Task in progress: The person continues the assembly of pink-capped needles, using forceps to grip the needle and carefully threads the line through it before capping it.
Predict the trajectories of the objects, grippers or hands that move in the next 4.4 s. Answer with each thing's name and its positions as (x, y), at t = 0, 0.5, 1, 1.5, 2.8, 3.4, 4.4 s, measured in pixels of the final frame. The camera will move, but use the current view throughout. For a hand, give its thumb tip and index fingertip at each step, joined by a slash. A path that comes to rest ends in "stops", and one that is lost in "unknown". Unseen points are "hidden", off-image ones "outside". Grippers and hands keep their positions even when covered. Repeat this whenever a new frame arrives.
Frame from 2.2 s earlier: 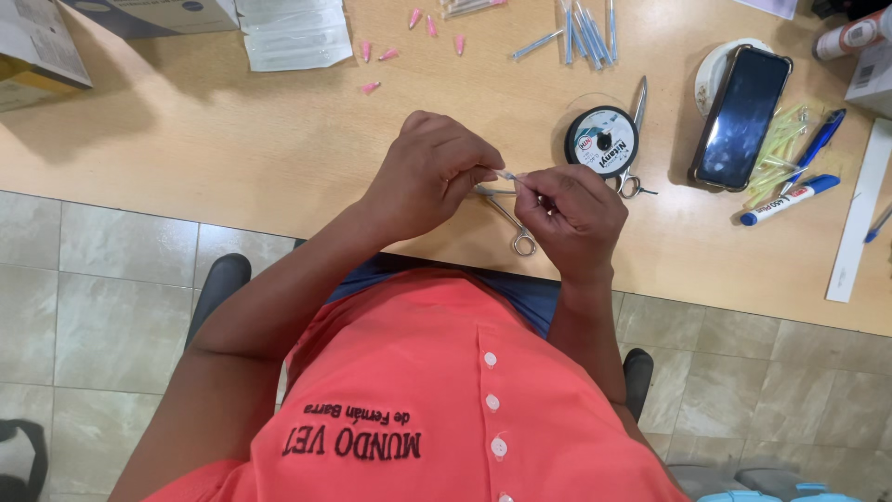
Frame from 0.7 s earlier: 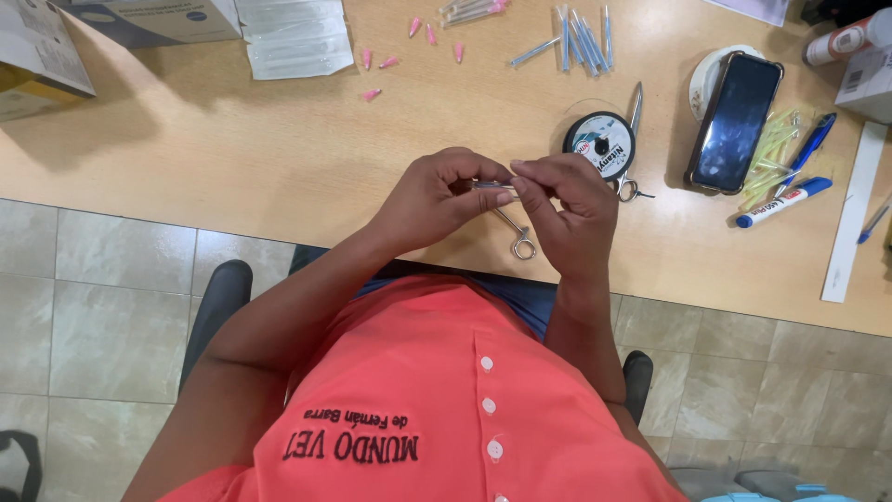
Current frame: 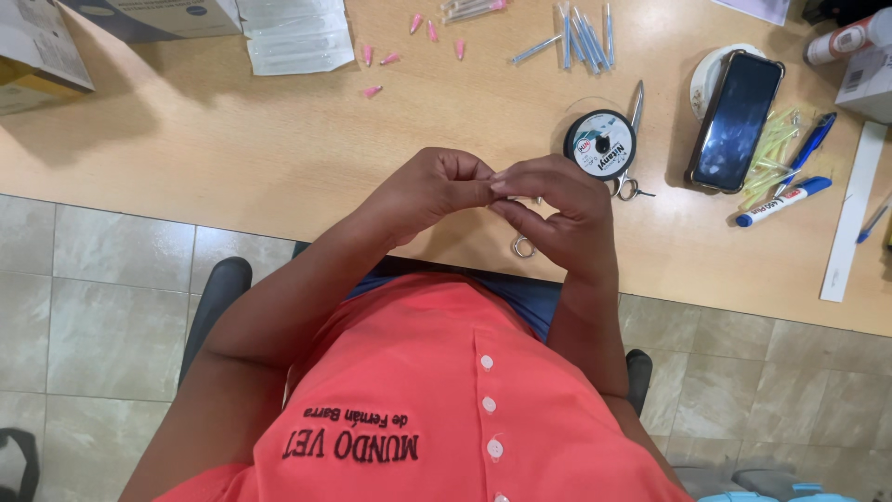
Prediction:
clear needle tube with blue line: hidden hidden (515, 182) (517, 184) (516, 172) (515, 163) (563, 62)
pink-hubbed needle: hidden hidden hidden hidden hidden outside (505, 9)
left hand: (504, 195)/(500, 194) (516, 190)/(516, 186) (510, 186)/(511, 183) (512, 190)/(511, 181) (504, 186)/(501, 150) (507, 171)/(503, 147) (485, 3)/(491, 4)
right hand: (488, 202)/(497, 184) (508, 191)/(516, 174) (513, 189)/(522, 178) (514, 191)/(530, 173) (517, 176)/(542, 167) (518, 166)/(523, 163) (564, 94)/(560, 95)

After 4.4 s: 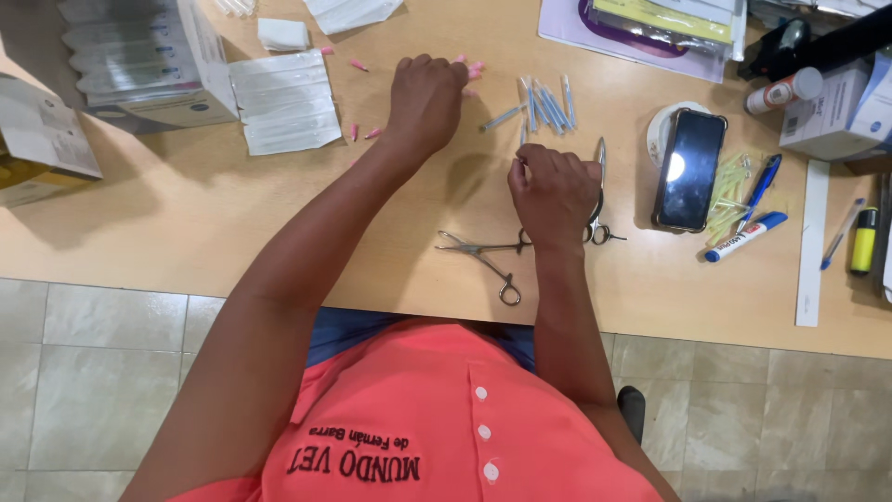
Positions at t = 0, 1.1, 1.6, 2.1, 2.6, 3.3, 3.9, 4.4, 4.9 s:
pink-hubbed needle: (468, 92) (464, 232) (469, 236) (481, 213) (460, 207) (445, 208) stops
clear needle cap: hidden hidden (451, 245) (448, 216) (445, 193) (420, 215) stops
black spool of nylon line: (596, 199) (596, 199) (596, 199) (596, 199) (596, 199) (525, 221) (553, 237) (554, 286) (520, 311)
thin strand of nylon line: hidden hidden hidden hidden hidden hidden (492, 234) (498, 241) (504, 249)
left hand: (452, 83)/(458, 83) (463, 229)/(469, 229) (456, 237)/(473, 231) (434, 188)/(441, 185) (439, 182)/(453, 173) (487, 220)/(484, 163) (470, 210)/(477, 226) (368, 124)/(384, 143) (406, 186)/(369, 128)
right hand: (528, 159)/(524, 161) (475, 215)/(474, 220) (481, 214)/(477, 225) (504, 205)/(498, 203) (468, 203)/(472, 199) (504, 241)/(561, 175) (570, 255)/(573, 189) (613, 244)/(558, 252) (511, 261)/(513, 275)

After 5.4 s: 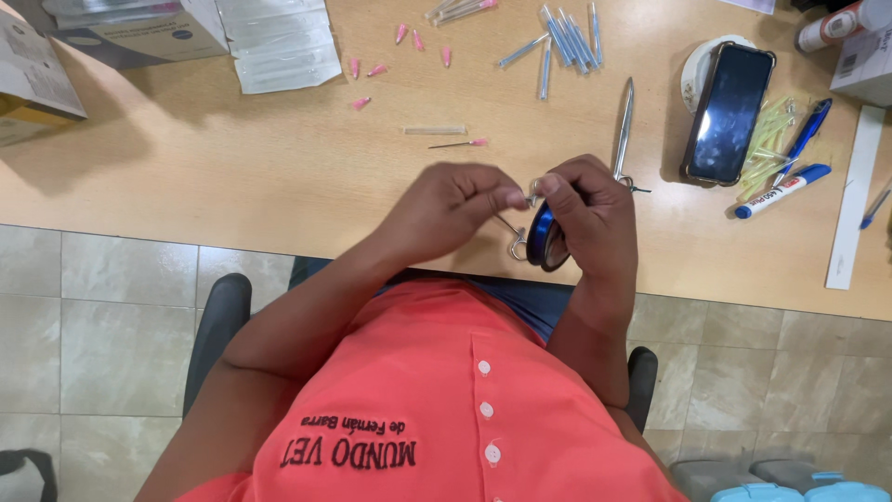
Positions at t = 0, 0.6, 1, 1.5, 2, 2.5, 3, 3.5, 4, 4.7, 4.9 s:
black spool of nylon line: (548, 237) (532, 266) (539, 277) (574, 282) (559, 292) (564, 291) (556, 272) (548, 258) (569, 158) (572, 137) (572, 137)
thin strand of nylon line: (531, 199) (502, 163) (467, 135) (415, 159) (350, 182) (481, 151) (499, 175) (515, 195) (501, 136) (483, 133) (478, 131)
left hand: (522, 186)/(530, 201) (465, 107)/(475, 138) (397, 57)/(408, 85) (391, 92)/(370, 47) (548, 261)/(535, 187) (443, 100)/(445, 110) (483, 156)/(487, 120) (505, 186)/(517, 181) (471, 140)/(475, 139) (460, 130)/(460, 131) (454, 127)/(455, 130)
right hand: (539, 176)/(536, 188) (500, 241)/(511, 233) (504, 267)/(503, 222) (553, 210)/(542, 231) (536, 217)/(528, 236) (526, 240)/(532, 243) (538, 203)/(531, 222) (526, 203)/(526, 204) (546, 142)/(550, 129) (618, 185)/(634, 169) (619, 190)/(638, 174)

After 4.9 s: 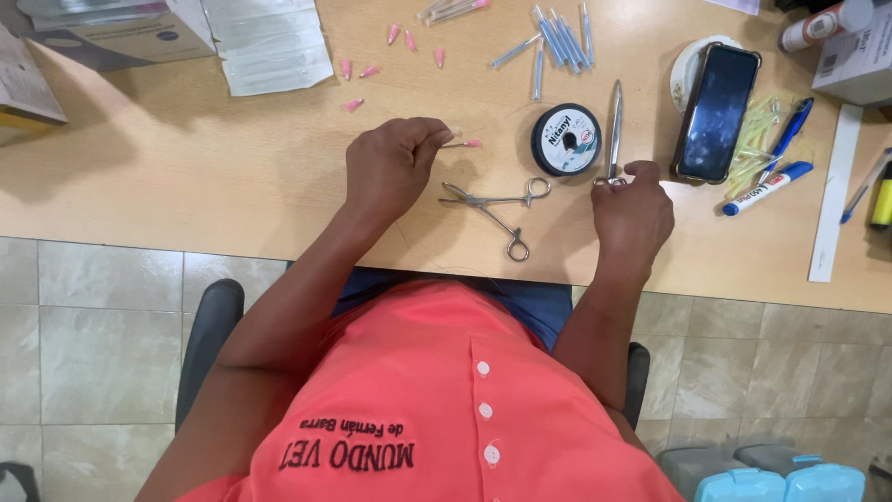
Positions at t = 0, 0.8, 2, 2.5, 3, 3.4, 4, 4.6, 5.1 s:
pink-hubbed needle: (463, 144) (463, 144) (463, 144) (463, 144) (458, 140) (453, 137) (451, 152) (449, 153) (454, 160)
steel scissors: (615, 141) (526, 194) (596, 159) stops
thin strand of nylon line: (471, 132) (469, 128) (508, 178) (530, 213) (544, 210) (538, 181) (510, 192) (496, 201) (492, 194)
left hand: (446, 129)/(447, 132) (440, 126)/(440, 126) (485, 171)/(491, 179) (477, 146)/(475, 132) (462, 136)/(471, 139) (461, 127)/(462, 87) (454, 128)/(453, 103) (454, 130)/(450, 108) (459, 136)/(451, 112)
right hand: (609, 189)/(628, 172) (525, 204)/(516, 219) (518, 203)/(539, 156) (559, 193)/(570, 171) (561, 173)/(564, 169) (548, 178)/(549, 179) (531, 194)/(536, 196) (510, 206)/(514, 209) (501, 197)/(503, 202)

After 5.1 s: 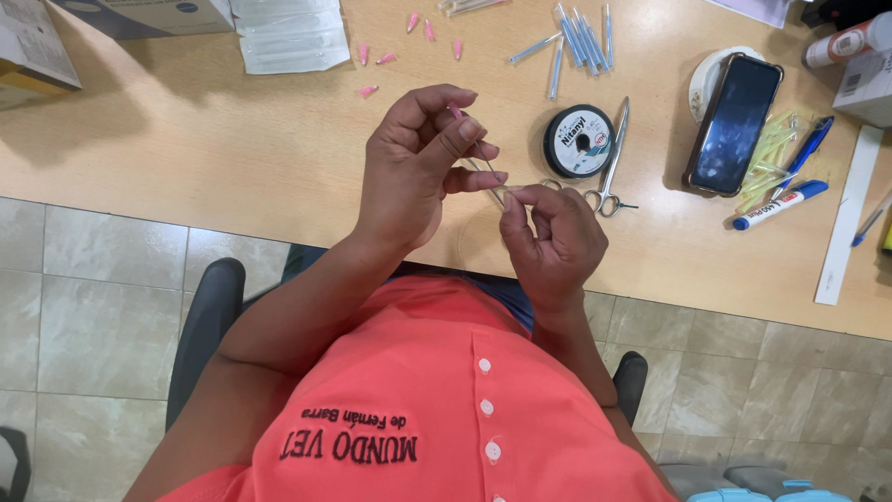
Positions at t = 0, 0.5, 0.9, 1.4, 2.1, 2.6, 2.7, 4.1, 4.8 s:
pink-hubbed needle: (475, 142) (475, 142) (473, 141) (473, 141) (478, 143) (472, 133) (481, 132) (493, 148) (494, 164)
left hand: (476, 126)/(470, 101) (477, 130)/(470, 104) (474, 128)/(468, 102) (476, 131)/(469, 105) (481, 133)/(475, 107) (473, 121)/(465, 96) (479, 121)/(469, 84) (497, 141)/(492, 114) (501, 158)/(499, 136)
right hand: (514, 192)/(516, 197) (517, 194)/(518, 200) (518, 196)/(522, 202) (520, 194)/(520, 203) (504, 188)/(515, 179) (510, 182)/(534, 178) (504, 183)/(532, 169) (509, 162)/(539, 129) (525, 130)/(537, 108)

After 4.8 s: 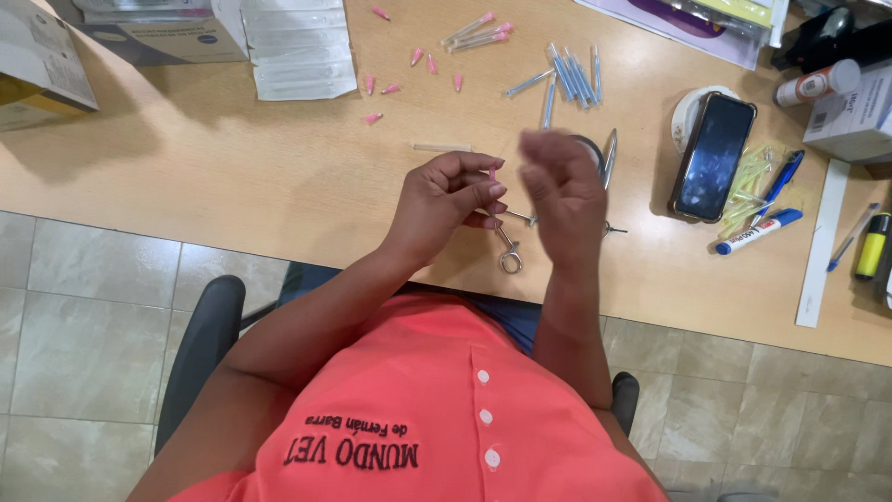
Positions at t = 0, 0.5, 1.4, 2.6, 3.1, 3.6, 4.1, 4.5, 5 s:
pink-hubbed needle: (493, 191) (489, 200) (492, 198) (493, 201) (496, 202) (493, 202) (495, 199) (490, 205) (487, 214)
thin strand of nylon line: hidden hidden (519, 155) (510, 158) (504, 169) (505, 165) (497, 172) hidden hidden
left hand: (499, 185)/(497, 165) (495, 197)/(496, 175) (499, 195)/(496, 175) (503, 197)/(502, 175) (503, 196)/(503, 176) (504, 194)/(503, 173) (504, 194)/(505, 174) (491, 181)/(497, 177) (491, 188)/(495, 187)
right hand: (522, 160)/(533, 140) (526, 150)/(580, 112) (544, 135)/(546, 140) (533, 146)/(531, 137) (514, 151)/(512, 149) (518, 150)/(517, 144) (507, 156)/(508, 157) (517, 159)/(498, 150) (494, 163)/(490, 155)

